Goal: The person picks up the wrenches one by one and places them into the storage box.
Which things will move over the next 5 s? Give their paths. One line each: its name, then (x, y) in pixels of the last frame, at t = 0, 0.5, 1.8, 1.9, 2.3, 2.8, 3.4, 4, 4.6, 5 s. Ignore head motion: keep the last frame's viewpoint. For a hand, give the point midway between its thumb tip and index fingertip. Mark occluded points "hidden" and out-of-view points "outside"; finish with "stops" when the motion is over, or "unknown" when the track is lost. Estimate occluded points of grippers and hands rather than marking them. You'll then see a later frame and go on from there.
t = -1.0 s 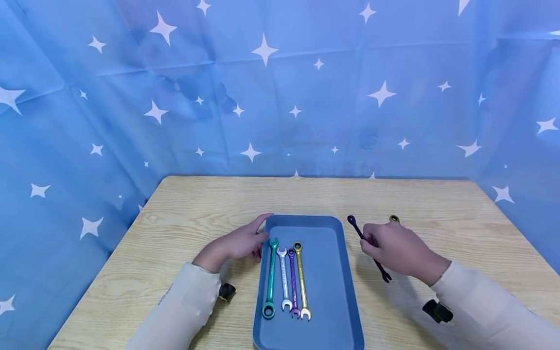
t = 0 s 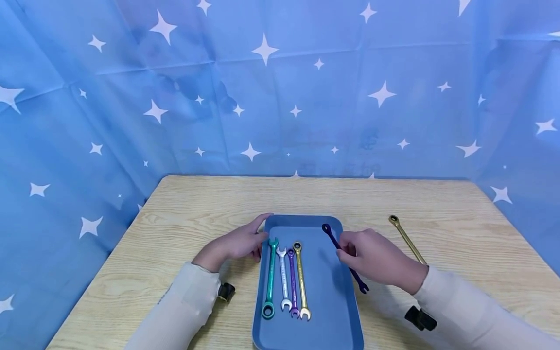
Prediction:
dark purple wrench: (345, 259) (338, 260) (321, 265) (319, 266) (317, 267) (318, 268) (318, 272) (319, 275) stops
right hand: (351, 257) (343, 258) (325, 264) stops

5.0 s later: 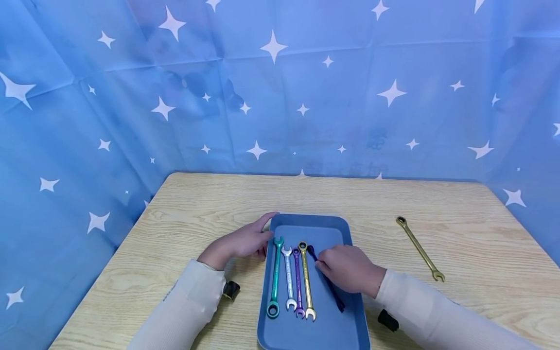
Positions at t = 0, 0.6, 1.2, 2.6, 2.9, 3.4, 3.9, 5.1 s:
right hand: (331, 269) (330, 270) (327, 274) (343, 254) (357, 250) (380, 240) (390, 237) (413, 242)

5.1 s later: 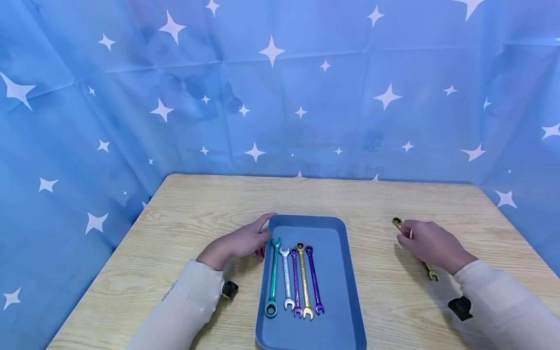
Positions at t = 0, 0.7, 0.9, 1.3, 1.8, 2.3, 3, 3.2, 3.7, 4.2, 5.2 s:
right hand: (408, 242) (418, 246) (418, 246) (418, 248) (416, 249) (419, 250) (419, 250) (419, 250) (420, 250) (419, 250) (409, 251)

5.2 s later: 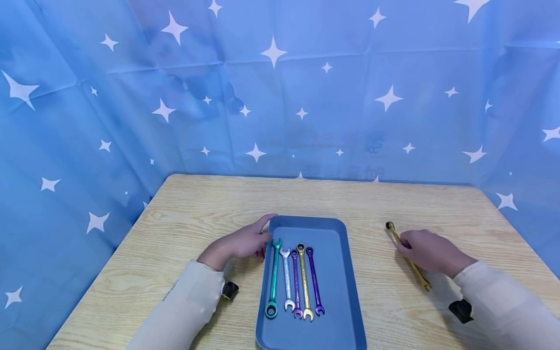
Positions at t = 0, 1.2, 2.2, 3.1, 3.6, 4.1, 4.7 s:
large gold wrench: (409, 256) (395, 260) (386, 264) (381, 265) (378, 266) (375, 265) (366, 264)
right hand: (410, 253) (397, 257) (389, 259) (384, 260) (381, 260) (379, 259) (371, 259)

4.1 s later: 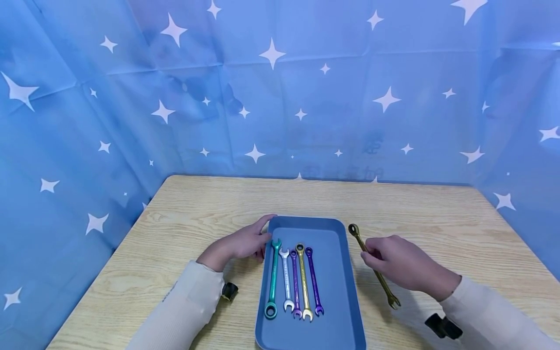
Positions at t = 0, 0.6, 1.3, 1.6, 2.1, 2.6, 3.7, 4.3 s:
large gold wrench: (374, 265) (365, 265) (351, 267) (346, 266) (338, 269) (331, 271) (327, 277) hidden
right hand: (377, 259) (369, 259) (355, 261) (351, 260) (345, 262) (336, 268) (330, 275) unknown

